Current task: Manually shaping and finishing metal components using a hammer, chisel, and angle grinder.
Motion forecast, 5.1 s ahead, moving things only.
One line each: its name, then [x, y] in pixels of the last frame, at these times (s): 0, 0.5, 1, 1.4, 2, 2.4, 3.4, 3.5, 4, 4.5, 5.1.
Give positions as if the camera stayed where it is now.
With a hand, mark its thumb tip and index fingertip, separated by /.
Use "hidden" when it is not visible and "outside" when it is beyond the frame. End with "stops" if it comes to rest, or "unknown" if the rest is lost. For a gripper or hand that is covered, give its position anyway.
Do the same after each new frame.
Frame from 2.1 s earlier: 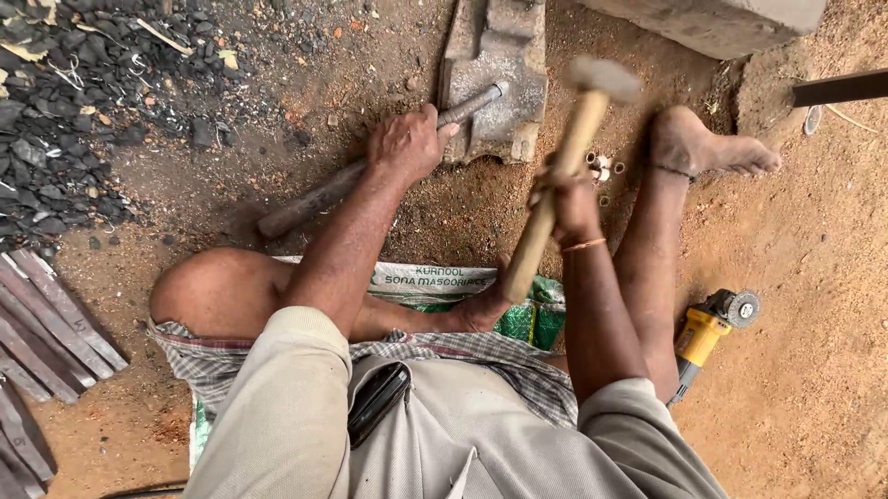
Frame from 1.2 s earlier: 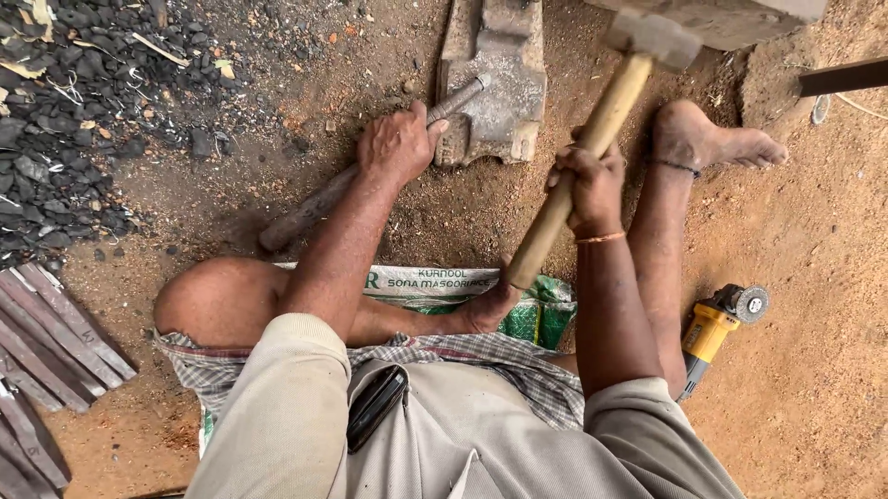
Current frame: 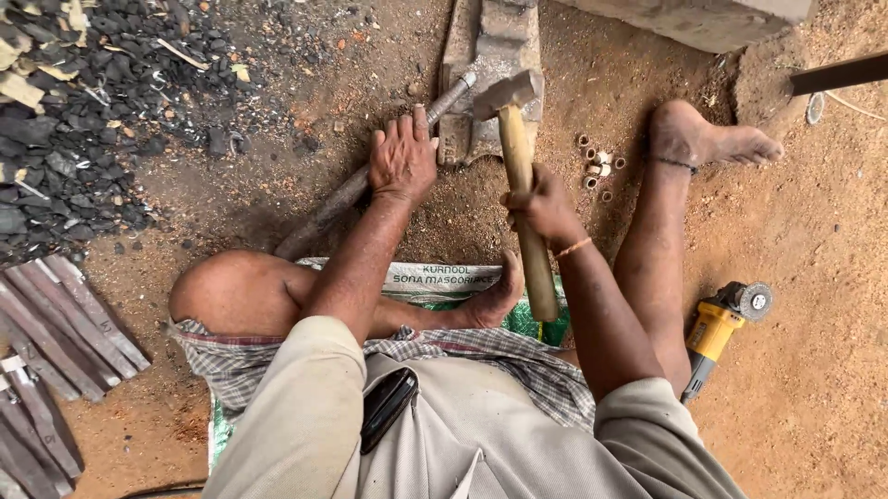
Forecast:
wooden-handled hammer: [522, 175] [527, 205] [596, 195] [533, 188] [524, 195] [784, 272] [696, 165] [791, 235] [653, 171] [565, 170] [520, 184]
long tapered metal rod: [372, 172] [377, 168] [367, 189] [370, 199] [375, 198] [372, 200] [368, 196] stops
small metal ferrule ring: [469, 79] [477, 85] [478, 121] [476, 126] [483, 128] [488, 129] [480, 126] [482, 128] [483, 126] [484, 122] [483, 132]
left hand: [435, 142]/[414, 107] [413, 160]/[396, 142] [408, 172]/[392, 169] [415, 178]/[394, 172] [422, 181]/[399, 177] [427, 173]/[399, 178] [421, 170]/[391, 173] [421, 169]/[393, 166] [425, 170]/[397, 169] [425, 168]/[400, 157] [419, 165]/[403, 178]
right hand: [506, 198]/[516, 176] [515, 234]/[529, 214] [568, 224]/[566, 212] [522, 216]/[537, 207] [524, 211]/[535, 206] [744, 290]/[718, 215] [644, 222]/[613, 195] [768, 259]/[707, 190] [616, 221]/[596, 201] [553, 198]/[547, 200] [519, 200]/[529, 205]

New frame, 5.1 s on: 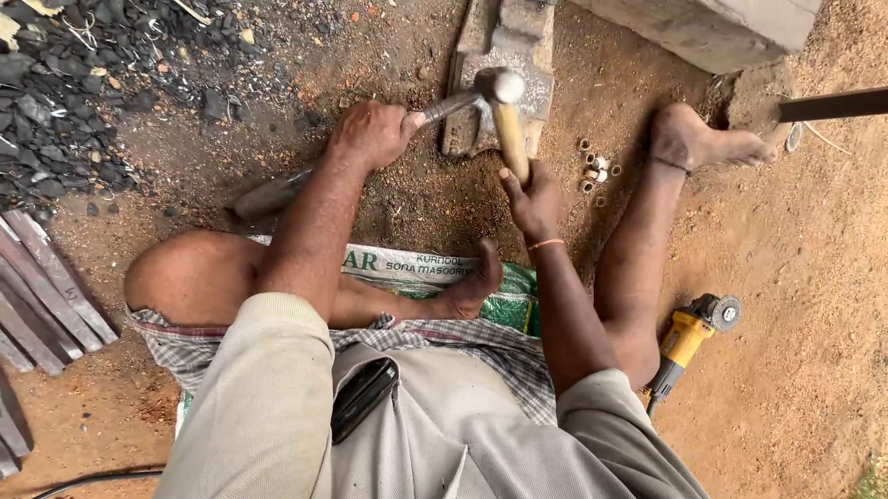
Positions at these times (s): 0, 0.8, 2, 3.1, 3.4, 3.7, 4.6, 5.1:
wooden-handled hammer: [515, 150] [536, 188] [598, 120] [515, 177] [509, 177] [512, 184] [530, 155] [513, 151]
small metal ferrule ring: [480, 96] [481, 79] [476, 64] [478, 68] [475, 69] [484, 62] [467, 50] [462, 47]
left hand: [412, 124]/[395, 137] [415, 121]/[393, 125] [427, 133]/[407, 90] [433, 154]/[417, 89] [369, 168]/[344, 137] [362, 148]/[355, 127] [379, 135]/[364, 125] [382, 133]/[364, 111]
right hand: [512, 166]/[522, 172] [528, 213]/[530, 191] [558, 163]/[569, 133] [508, 209]/[524, 186] [496, 206]/[521, 186] [494, 207]/[516, 188] [512, 174]/[519, 151] [505, 163]/[516, 136]

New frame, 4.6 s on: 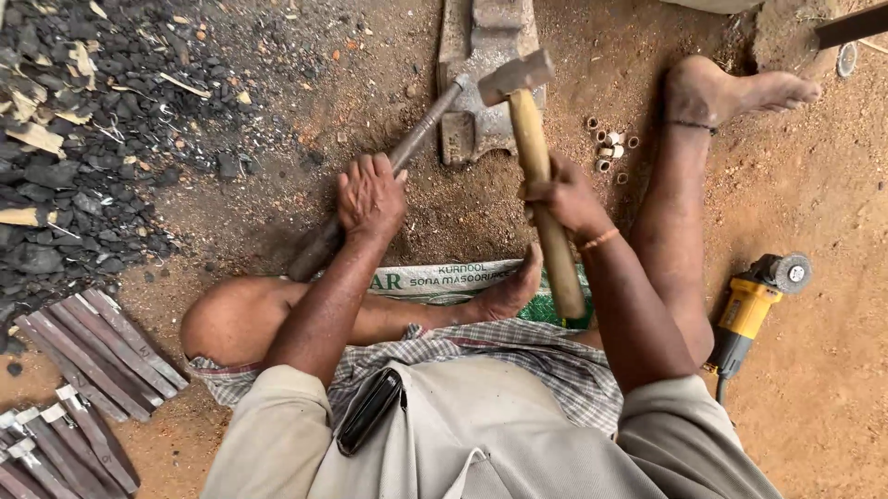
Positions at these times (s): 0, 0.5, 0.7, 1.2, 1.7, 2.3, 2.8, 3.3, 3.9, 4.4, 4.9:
wooden-handled hammer: [537, 169] [520, 168] [586, 133] [518, 176] [525, 191] [635, 136] [530, 146] [511, 161] [511, 165] [534, 163] [648, 155]
long tapered metal rod: [377, 180] [376, 183] [378, 178] [377, 180] [364, 146] [315, 131] [312, 139] [312, 136] [311, 131] [321, 138] [318, 138]
small metal ferrule ring: [462, 80] [457, 80] [457, 74] [454, 77] [476, 64] [458, 97] [456, 104] hidden hidden [469, 110] [467, 108]
left hand: [395, 175]/[380, 170] [397, 173]/[378, 157] [396, 173]/[378, 154] [399, 171]/[378, 153] [384, 141]/[380, 115] [373, 95]/[351, 112] [371, 96]/[346, 126] [372, 97]/[352, 120] [388, 95]/[369, 119] [397, 93]/[381, 116] [402, 93]/[384, 113]
right hand: [522, 191]/[526, 168] [515, 181]/[522, 152] [562, 157]/[567, 128] [514, 208]/[524, 170] [515, 215]/[532, 192] [579, 177]/[576, 174] [520, 180]/[530, 158] [512, 190]/[520, 175] [510, 200]/[515, 180] [524, 190]/[529, 178] [550, 165]/[569, 172]

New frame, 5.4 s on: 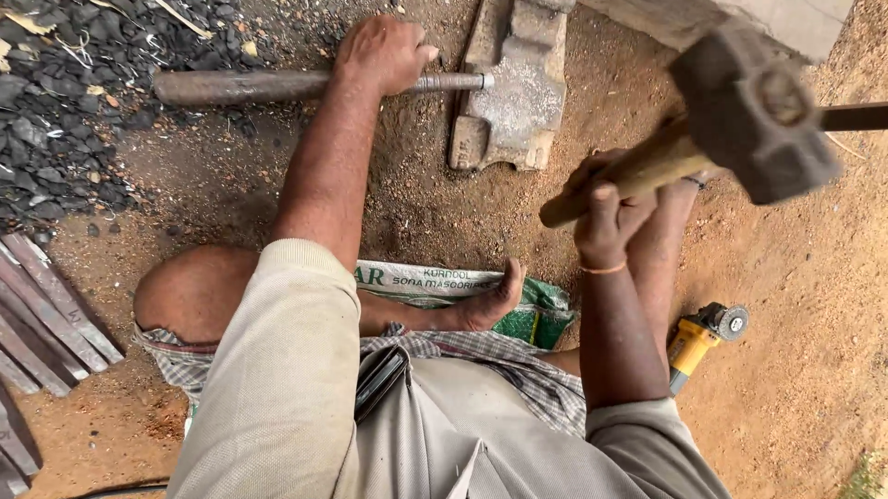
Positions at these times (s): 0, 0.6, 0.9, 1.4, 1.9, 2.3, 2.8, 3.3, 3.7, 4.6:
wooden-handled hammer: [666, 155] [559, 149] [574, 136] [545, 138] [539, 258] [532, 261] [514, 252] [517, 250] [516, 251] [516, 258]
long tapered metal rod: [320, 85] [326, 87] [325, 96] [342, 113] [316, 142] [301, 144] [372, 175] stops
small metal ferrule ring: [487, 82] [489, 82] [485, 84] [490, 85] [485, 51] outside outside [575, 429] [483, 333] [502, 331]
left hand: [431, 55]/[410, 64] [418, 34]/[407, 31] [426, 52]/[403, 35] [436, 95]/[418, 55] [476, 107]/[465, 69] [475, 93]/[477, 65] outside [575, 430]/[598, 437] [452, 327]/[499, 318] [508, 342]/[515, 319]
right hand: [594, 186]/[582, 179] [550, 172]/[548, 164] [561, 169]/[551, 173] [542, 155]/[540, 164] [519, 267]/[526, 268] [514, 257]/[518, 243] [503, 245]/[511, 236] [506, 248]/[519, 241] [507, 248]/[517, 242] [508, 251]/[514, 247]

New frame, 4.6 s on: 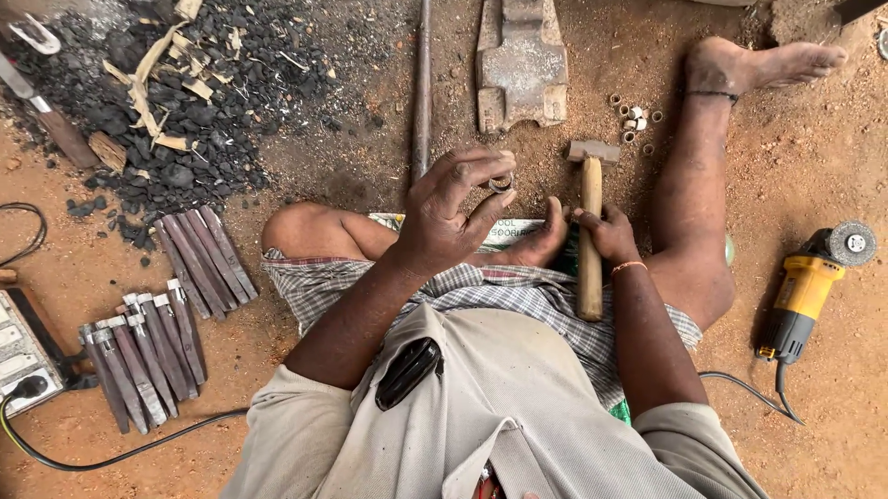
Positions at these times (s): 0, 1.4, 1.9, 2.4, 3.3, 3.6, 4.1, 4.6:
small metal ferrule ring: [501, 180] [511, 225] [454, 248] [461, 249] [461, 261] stops
dark wooden tool handle: [230, 252] [203, 236] [419, 227] [428, 225] [428, 233] stops
left hand: [513, 195]/[503, 163] [226, 241]/[207, 235] [409, 229]/[402, 201] [426, 231]/[417, 204] [430, 238]/[420, 209] [426, 239]/[420, 211] [421, 241]/[421, 212] [428, 242]/[425, 213]
right hand: [578, 211]/[589, 212] [511, 232]/[514, 213] [444, 261]/[448, 230] [448, 273]/[455, 229] [456, 276]/[453, 242] [460, 277]/[452, 251] stops

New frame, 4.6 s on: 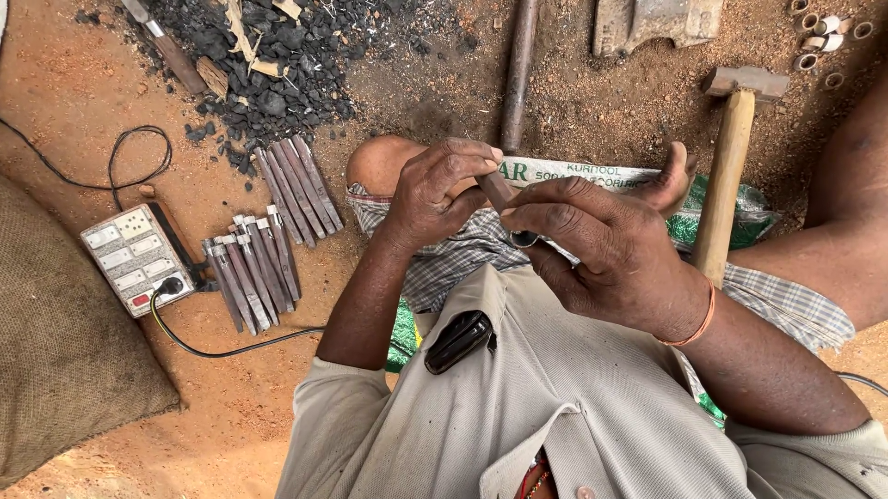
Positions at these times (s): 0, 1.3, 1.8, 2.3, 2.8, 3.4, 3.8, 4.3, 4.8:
wooden-handled hammer: [726, 166] [719, 133] outside outside outside stops
small metal ferrule ring: [523, 236] [462, 29] outside outside outside hidden hidden hidden outside
dark wooden tool handle: [497, 191] [460, 47] [430, 26] [432, 2] [431, 2] outside outside outside outside
left hand: [499, 198]/[493, 167] [485, 26]/[488, 6] [457, 2]/outside outside outside outside unknown
right hand: [522, 252]/[509, 225] [705, 126]/[746, 89] outside outside outside [867, 245]/outside outside outside outside

